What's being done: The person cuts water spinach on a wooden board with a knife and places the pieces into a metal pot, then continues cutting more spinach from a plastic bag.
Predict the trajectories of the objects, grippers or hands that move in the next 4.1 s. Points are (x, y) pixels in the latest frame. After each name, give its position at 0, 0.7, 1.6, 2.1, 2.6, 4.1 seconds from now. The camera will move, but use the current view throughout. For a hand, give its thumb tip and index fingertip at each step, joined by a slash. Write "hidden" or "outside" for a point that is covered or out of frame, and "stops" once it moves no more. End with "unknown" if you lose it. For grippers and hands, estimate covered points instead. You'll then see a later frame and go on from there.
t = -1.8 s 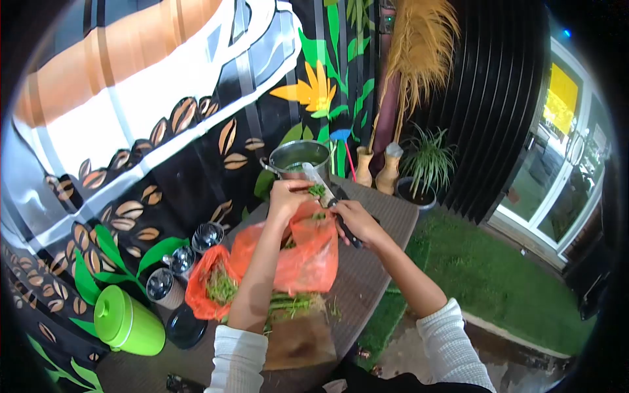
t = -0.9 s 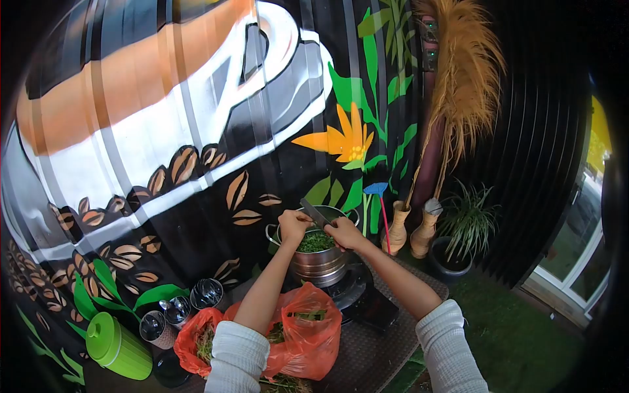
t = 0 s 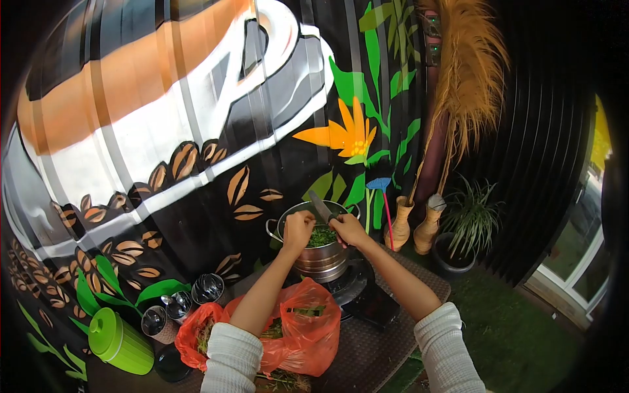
kitchen knife with black handle: (326, 215) (323, 286) outside outside outside outside
leafy water spinach stalk: hidden hidden (247, 379) outside outside outside
left hand: (312, 220)/(313, 216) (260, 287)/(265, 284) (262, 384)/(265, 380) outside outside outside
right hand: (331, 219)/(334, 228) (327, 302)/(324, 307) outside outside outside outside

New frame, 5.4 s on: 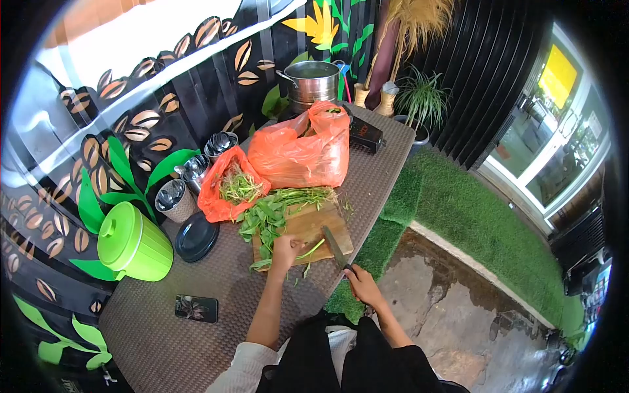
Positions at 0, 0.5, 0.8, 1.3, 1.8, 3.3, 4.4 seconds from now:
kitchen knife with black handle: (339, 255) (335, 254) (333, 254) (339, 249) (344, 243) (310, 223) (330, 210)
leafy water spinach stalk: (293, 257) (292, 258) (292, 258) (292, 258) (301, 254) (316, 250) (315, 242)
trimmed spinach stem end: (300, 243) (272, 205) (236, 175) hidden hidden hidden hidden
left hand: (305, 245)/(301, 241) (277, 208)/(279, 206) (239, 171)/(241, 165) (309, 247)/(309, 239) (316, 243)/(315, 237) (312, 229)/(315, 220) (306, 217)/(302, 213)
right hand: (347, 268)/(348, 273) (344, 267)/(345, 273) (342, 265)/(345, 272) (347, 264)/(349, 271) (349, 259)/(346, 256) (324, 241)/(322, 222) (327, 229)/(332, 224)

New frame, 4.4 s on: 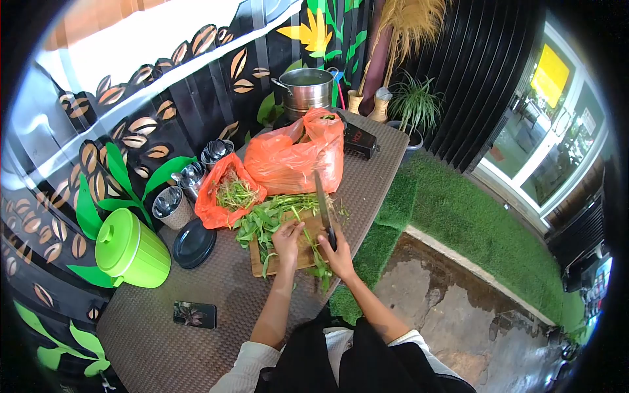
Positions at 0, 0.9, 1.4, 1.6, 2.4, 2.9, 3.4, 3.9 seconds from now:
kitchen knife with black handle: (325, 214) (313, 237) (309, 227) (305, 225) (319, 208) (311, 218) (307, 222) (312, 213)
leafy water spinach stalk: (312, 246) (312, 261) (308, 257) (304, 259) (307, 225) (314, 223) (309, 224) (296, 230)
left hand: (302, 222)/(298, 218) (303, 229)/(308, 223) (294, 236)/(300, 234) (292, 228)/(294, 227) (307, 220)/(306, 218) (303, 221)/(300, 215) (301, 225)/(300, 220) (290, 227)/(289, 227)
right hand: (323, 233)/(328, 229) (320, 244)/(317, 238) (318, 236)/(317, 248) (311, 233)/(316, 246) (322, 229)/(318, 235) (321, 233)/(315, 223) stops

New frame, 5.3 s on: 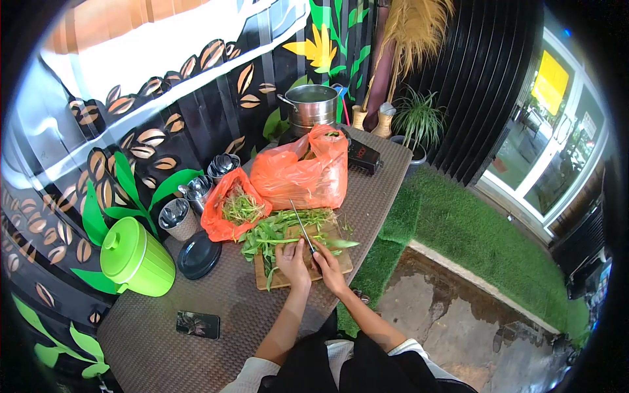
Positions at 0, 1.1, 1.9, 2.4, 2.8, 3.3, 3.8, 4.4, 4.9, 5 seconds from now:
kitchen knife with black handle: (306, 237) (321, 233) (315, 238) (317, 239) (317, 243) (314, 241) (318, 252) (318, 247) (316, 249) (317, 243)
leafy water spinach stalk: (306, 241) (295, 242) (297, 239) (302, 242) (299, 244) (304, 247) (296, 249) (304, 253) (293, 250) (293, 250)
left hand: (302, 238)/(288, 234) (286, 235)/(287, 228) (293, 236)/(293, 231) (294, 239)/(294, 232) (300, 245)/(296, 236) (305, 250)/(304, 243) (286, 242)/(281, 234) (301, 242)/(299, 241) (291, 240)/(292, 233) (294, 241)/(295, 234)
right hand: (315, 252)/(313, 237) (331, 245)/(324, 244) (329, 255)/(324, 252) (329, 256)/(323, 259) (329, 256)/(320, 252) (323, 255)/(323, 246) (317, 254)/(322, 265) (315, 249)/(319, 256) (325, 247)/(310, 255) (325, 248)/(313, 252)

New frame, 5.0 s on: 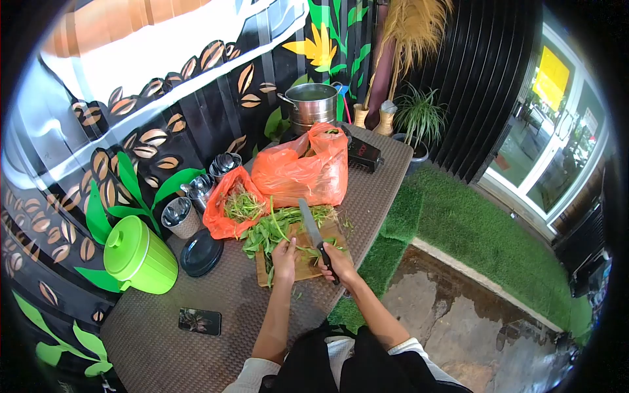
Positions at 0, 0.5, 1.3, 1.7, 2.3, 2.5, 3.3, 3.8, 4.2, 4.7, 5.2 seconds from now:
kitchen knife with black handle: (316, 239) (309, 241) (319, 242) (320, 246) (321, 246) (320, 243) (315, 244) (319, 255) (326, 232) (316, 245) (312, 244)
leafy water spinach stalk: (293, 246) (300, 245) (307, 246) (307, 247) (303, 245) (303, 246) (295, 247) (289, 239) (293, 241) stops
left hand: (294, 237)/(295, 230) (302, 237)/(299, 229) (311, 242)/(309, 235) (316, 247)/(313, 238) (313, 248)/(310, 241) (314, 247)/(309, 243) (311, 248)/(310, 246) (292, 238)/(289, 235) (297, 239)/(292, 236) (303, 240)/(297, 237) (304, 240)/(300, 240)
right hand: (325, 243)/(313, 248) (323, 253)/(316, 250) (331, 256)/(324, 255) (330, 259)/(324, 256) (330, 256)/(325, 249) (328, 255)/(323, 247) (322, 255)/(324, 242) (327, 253)/(312, 260) (335, 244)/(327, 241) (318, 253)/(318, 238) (318, 253)/(317, 241)

